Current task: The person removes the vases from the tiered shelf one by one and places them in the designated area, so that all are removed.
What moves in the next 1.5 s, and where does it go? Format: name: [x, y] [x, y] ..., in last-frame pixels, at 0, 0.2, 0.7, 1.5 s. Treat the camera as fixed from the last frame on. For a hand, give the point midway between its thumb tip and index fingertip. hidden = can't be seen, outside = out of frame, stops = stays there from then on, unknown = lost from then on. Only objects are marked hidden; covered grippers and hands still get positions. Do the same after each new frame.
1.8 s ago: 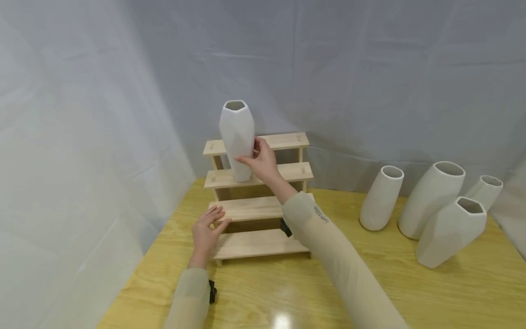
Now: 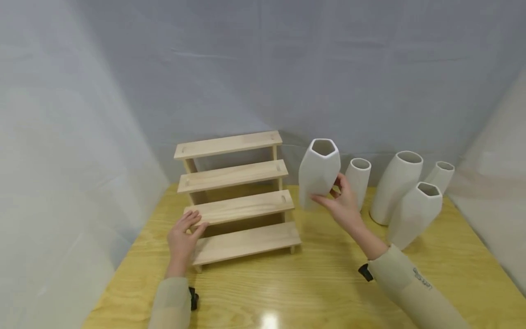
white faceted vase: [318, 174] [334, 181] [358, 197] [370, 210]
right hand: [311, 184] [324, 191] [349, 204] [359, 216]

